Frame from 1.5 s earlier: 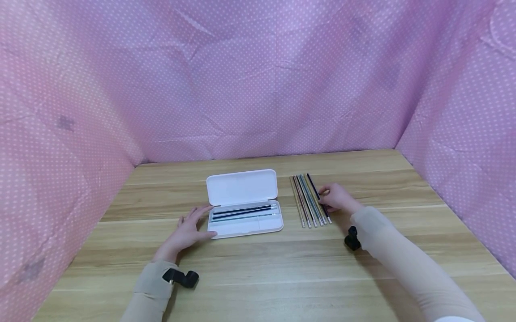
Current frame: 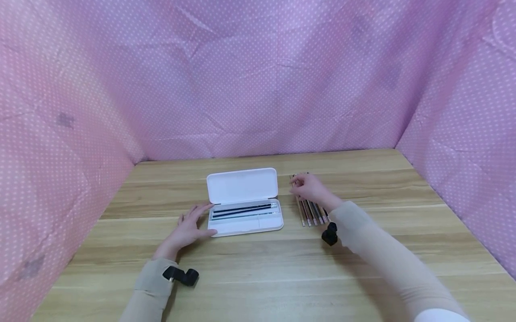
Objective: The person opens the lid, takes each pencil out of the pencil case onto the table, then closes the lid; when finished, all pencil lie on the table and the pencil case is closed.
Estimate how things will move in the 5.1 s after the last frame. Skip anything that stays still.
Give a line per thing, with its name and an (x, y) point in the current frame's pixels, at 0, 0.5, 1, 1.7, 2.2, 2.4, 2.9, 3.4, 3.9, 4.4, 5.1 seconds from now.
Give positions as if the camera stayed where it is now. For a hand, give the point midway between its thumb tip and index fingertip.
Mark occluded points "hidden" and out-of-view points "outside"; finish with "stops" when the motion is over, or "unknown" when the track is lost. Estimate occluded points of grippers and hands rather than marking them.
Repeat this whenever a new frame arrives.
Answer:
blue striped pencil: (244, 216) (244, 216) (244, 216) (244, 216) (243, 216) (242, 216) (242, 214) (239, 213) (242, 207) (255, 206) (294, 198)
right hand: (289, 188) (259, 201) (247, 213) (247, 217) (247, 217) (246, 218) (245, 217) (242, 218) (243, 212) (257, 211) (293, 203)

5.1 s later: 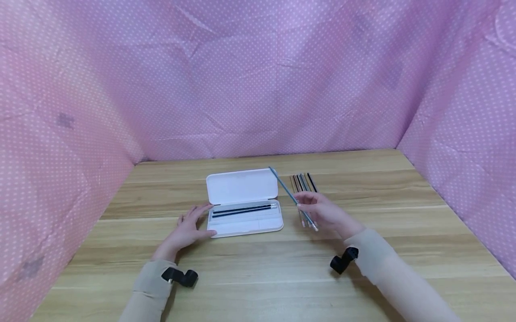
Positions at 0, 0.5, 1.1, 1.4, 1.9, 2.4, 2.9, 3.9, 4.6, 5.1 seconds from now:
blue striped pencil: (293, 199) (318, 186) (328, 189) (328, 191) (325, 194) stops
right hand: (293, 204) (319, 194) (328, 193) (327, 195) (325, 199) (325, 198) (324, 200) (324, 195) (296, 191) (266, 191)

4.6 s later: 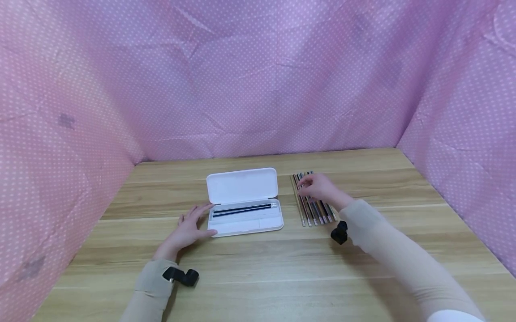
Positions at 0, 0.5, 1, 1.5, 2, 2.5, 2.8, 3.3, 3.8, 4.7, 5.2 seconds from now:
teal and white pencil: (244, 215) (244, 215) (244, 215) (244, 215) (243, 215) (242, 216) (242, 216) (241, 215) (238, 210) (264, 199) (298, 193)
right hand: (297, 191) (267, 192) (248, 208) (248, 216) (248, 217) (248, 218) (247, 218) (246, 217) (241, 214) (266, 205) (297, 196)

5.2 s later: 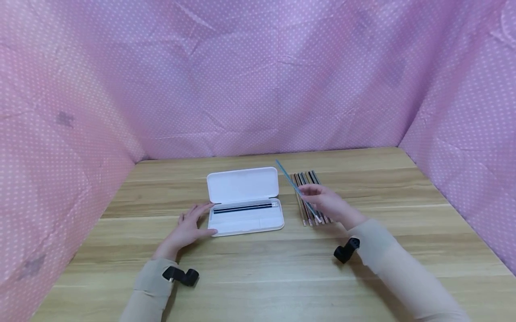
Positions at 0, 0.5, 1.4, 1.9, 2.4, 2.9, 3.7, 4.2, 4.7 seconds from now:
teal and white pencil: (298, 192) (325, 183) (335, 192) (333, 194) stops
right hand: (298, 196) (322, 186) (336, 194) (333, 198) (330, 198) (330, 198) (330, 194) (309, 189) (271, 194)

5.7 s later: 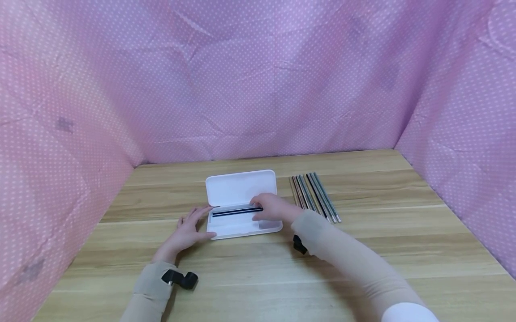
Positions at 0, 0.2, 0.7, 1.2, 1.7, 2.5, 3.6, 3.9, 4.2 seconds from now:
dark navy pencil: (244, 213) (244, 213) (243, 218) (243, 218) (241, 216) (253, 200) (318, 178) (329, 183) (333, 189)
right hand: (248, 214) (249, 216) (248, 221) (247, 220) (246, 220) (256, 206) (316, 182) (329, 187) (334, 193)

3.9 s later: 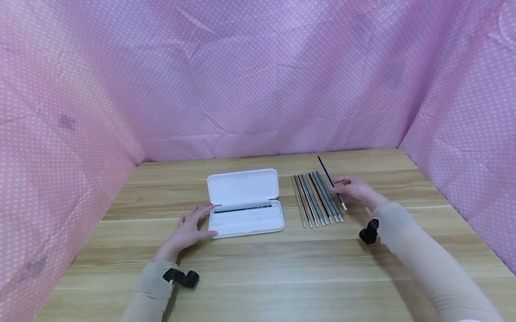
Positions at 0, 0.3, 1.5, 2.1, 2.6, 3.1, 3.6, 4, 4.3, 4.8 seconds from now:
dark navy pencil: (332, 183) (336, 189) (335, 197) (333, 197) stops
right hand: (332, 187) (337, 193) (335, 199) (335, 200) (335, 198) (330, 192) (290, 194) (260, 205) (253, 212) (252, 215)

